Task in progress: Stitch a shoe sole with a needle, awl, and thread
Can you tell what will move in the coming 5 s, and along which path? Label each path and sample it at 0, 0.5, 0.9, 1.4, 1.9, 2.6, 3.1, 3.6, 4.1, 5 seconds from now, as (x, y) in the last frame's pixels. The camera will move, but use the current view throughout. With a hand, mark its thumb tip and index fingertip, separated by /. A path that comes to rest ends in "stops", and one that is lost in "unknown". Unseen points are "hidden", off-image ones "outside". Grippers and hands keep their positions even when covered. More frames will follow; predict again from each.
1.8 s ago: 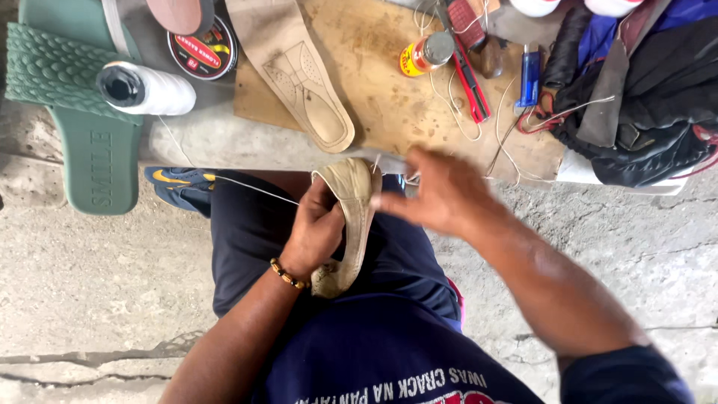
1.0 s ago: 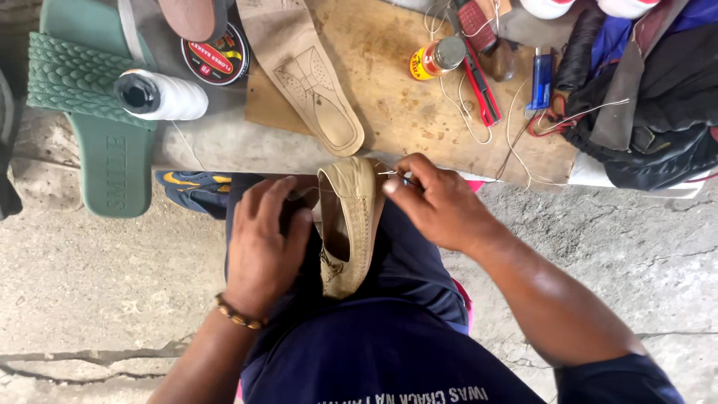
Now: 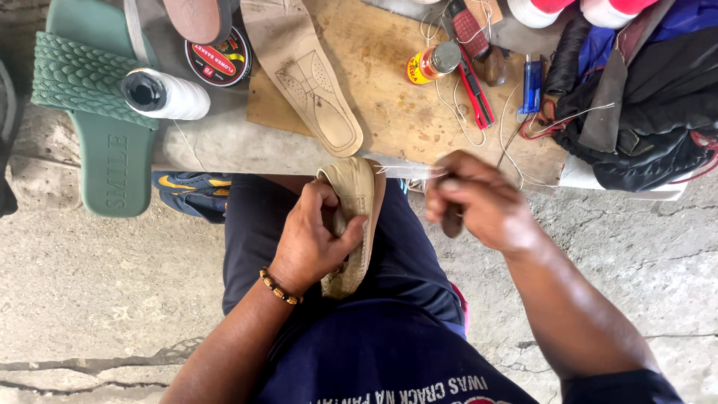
beige loafer shoe: (355, 224) (350, 225) (352, 226) (347, 229) (335, 295) (342, 319) (340, 317) (341, 321) (335, 312) (337, 315)
wooden-handled stitching awl: (449, 202) (407, 171) (400, 179) (399, 175) (443, 245) (415, 285) (414, 283) (413, 288) (402, 271) (399, 268)
white stitching thread: (402, 169) (380, 167) (382, 169) (385, 167) (391, 214) (406, 258) (406, 258) (406, 258) (406, 258) (406, 241)
left hand: (362, 221)/(330, 202) (356, 214)/(333, 210) (360, 217)/(333, 207) (329, 209)/(312, 212) (353, 263)/(358, 250) (374, 291)/(365, 282) (374, 289)/(372, 277) (376, 290)/(378, 278) (352, 283)/(345, 254) (347, 286)/(369, 275)
right hand: (447, 183)/(431, 170) (392, 175)/(395, 173) (363, 191)/(388, 163) (361, 194)/(388, 167) (425, 246)/(421, 231) (425, 299)/(406, 270) (431, 297)/(406, 271) (437, 301)/(407, 281) (415, 280)/(392, 260) (389, 277)/(399, 269)

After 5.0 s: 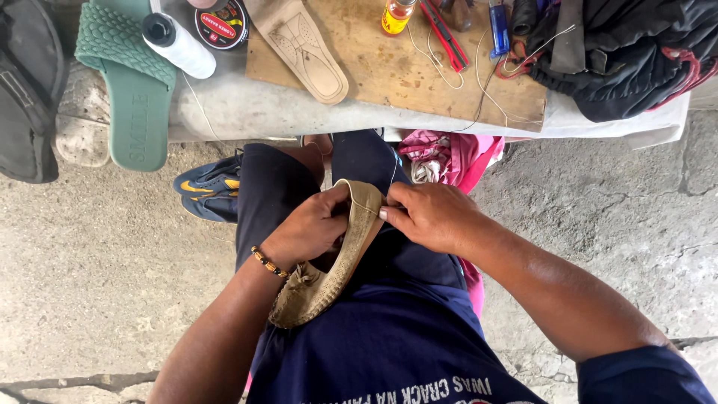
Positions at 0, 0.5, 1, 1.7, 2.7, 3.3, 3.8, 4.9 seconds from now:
beige loafer shoe: (339, 256) (343, 252) (347, 247) (344, 238) (352, 234) (359, 231) (360, 229) (354, 228)
wooden-handled stitching awl: (395, 206) (408, 209) (422, 223) (398, 198) (414, 192) (404, 198) (422, 186) (413, 187)
white stitching thread: (395, 168) (394, 178) (393, 197) (389, 184) (393, 185) (400, 183) (402, 181) (390, 171)
left hand: (346, 226)/(367, 216) (354, 213)/(361, 196) (357, 215)/(361, 192) (299, 200)/(299, 175) (363, 211)/(344, 191) (374, 217)/(348, 224) (372, 212)/(348, 218) (364, 209)/(346, 207)
right hand: (385, 214)/(396, 210) (384, 209)/(418, 220) (405, 216)/(412, 224) (372, 212)/(392, 213) (416, 196)/(405, 190) (404, 203)/(396, 200) (427, 191)/(415, 182) (403, 187)/(391, 157)

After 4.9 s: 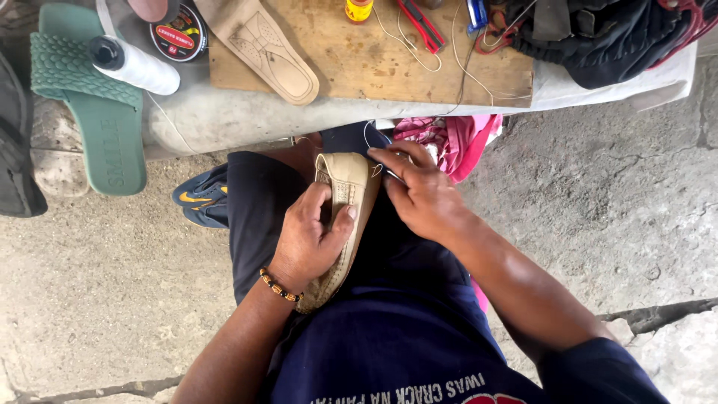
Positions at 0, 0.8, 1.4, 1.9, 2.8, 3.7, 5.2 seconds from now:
beige loafer shoe: (342, 229) (335, 230) (329, 233) (334, 231) (337, 230) (332, 233) (331, 241)
wooden-handled stitching awl: (399, 180) (399, 180) (426, 198) (404, 195) (392, 187) (365, 186) (367, 182)
white stitching thread: (374, 166) (377, 174) (384, 165) (382, 181) (382, 174) (382, 174) hidden
left hand: (350, 209)/(333, 208) (335, 211)/(314, 229) (350, 201)/(332, 211) (349, 205)/(347, 201) (354, 205)/(348, 200) (353, 203)/(347, 184) (329, 201)/(342, 178)
right hand: (390, 181)/(374, 151) (357, 194)/(396, 187) (424, 155)/(426, 143) (412, 208)/(392, 180) (412, 198)/(385, 186) (389, 194)/(361, 185) (363, 191)/(380, 190)

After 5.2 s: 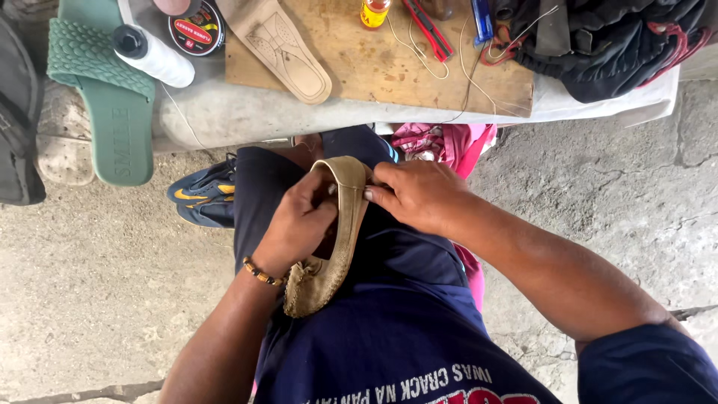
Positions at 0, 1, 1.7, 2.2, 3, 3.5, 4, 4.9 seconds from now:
beige loafer shoe: (337, 238) (336, 233) (341, 226) (343, 226) (342, 228) (340, 228) (338, 229) (355, 223)
wooden-handled stitching awl: (374, 182) (381, 183) (395, 179) (399, 183) (396, 182) (418, 223) (393, 181) (438, 169)
white stitching thread: hidden (307, 187) (377, 175) (385, 180) (375, 168) (415, 175) (382, 174) (394, 166)
left hand: (336, 198)/(350, 177) (258, 201)/(264, 166) (351, 203)/(334, 191) (350, 202)/(333, 193) (343, 200)/(330, 200) (345, 199)/(337, 196) (337, 196)/(327, 214) (371, 188)/(362, 181)
right hand: (369, 190)/(386, 190) (352, 203)/(376, 196) (402, 184)/(390, 175) (404, 187)/(393, 179) (389, 183)/(374, 145) (419, 161)/(422, 194) (353, 191)/(388, 189) (433, 178)/(420, 174)

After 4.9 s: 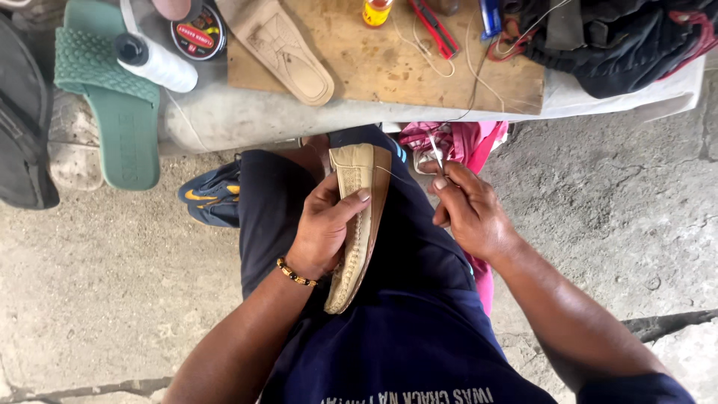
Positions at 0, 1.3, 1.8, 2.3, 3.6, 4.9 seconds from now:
beige loafer shoe: (357, 227) (360, 222) (356, 221) (356, 222) (370, 218) (363, 218)
wooden-handled stitching awl: (441, 171) (401, 177) (388, 173) (393, 171) hidden (428, 166)
white stitching thread: (390, 173) (362, 144) (362, 144) (315, 185) hidden (402, 163)
left hand: (373, 191)/(364, 184) (370, 197)/(368, 184) (373, 191)/(368, 178) (300, 190)/(315, 194) (368, 179)/(374, 168) (354, 193)/(358, 172)
right hand: (436, 179)/(423, 175) (430, 193)/(400, 174) (409, 175)/(384, 169) (408, 180)/(402, 172) (403, 180)/(416, 179) (386, 172)/(439, 175)

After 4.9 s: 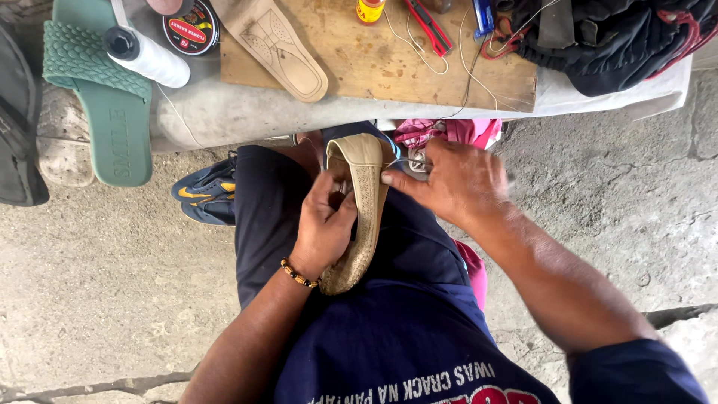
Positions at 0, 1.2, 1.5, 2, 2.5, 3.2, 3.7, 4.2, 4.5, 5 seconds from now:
wooden-handled stitching awl: (424, 164) (393, 163) (401, 157) (405, 158) (408, 163) (440, 176) (407, 162) (406, 168) (430, 198) (393, 173)
white stitching thread: (398, 160) (378, 157) (382, 153) (381, 153) (383, 158) (384, 151) (389, 158) (386, 157) (392, 156) (329, 170)
left hand: (351, 191)/(355, 170) (379, 198)/(322, 138) (378, 199)/(339, 141) (375, 200)/(346, 145) (374, 200)/(346, 146) (372, 200)/(323, 143) (374, 201)/(322, 142) (374, 198)/(332, 153) (368, 199)/(351, 185) (309, 180)/(288, 209)
right hand: (382, 170)/(435, 173) (377, 171)/(385, 170) (404, 161)/(393, 152) (406, 159)/(394, 153) (413, 168)/(404, 162) (432, 150)/(419, 135) (400, 161)/(398, 160) (399, 171)/(402, 175) (420, 153)/(414, 165) (364, 173)/(399, 169)

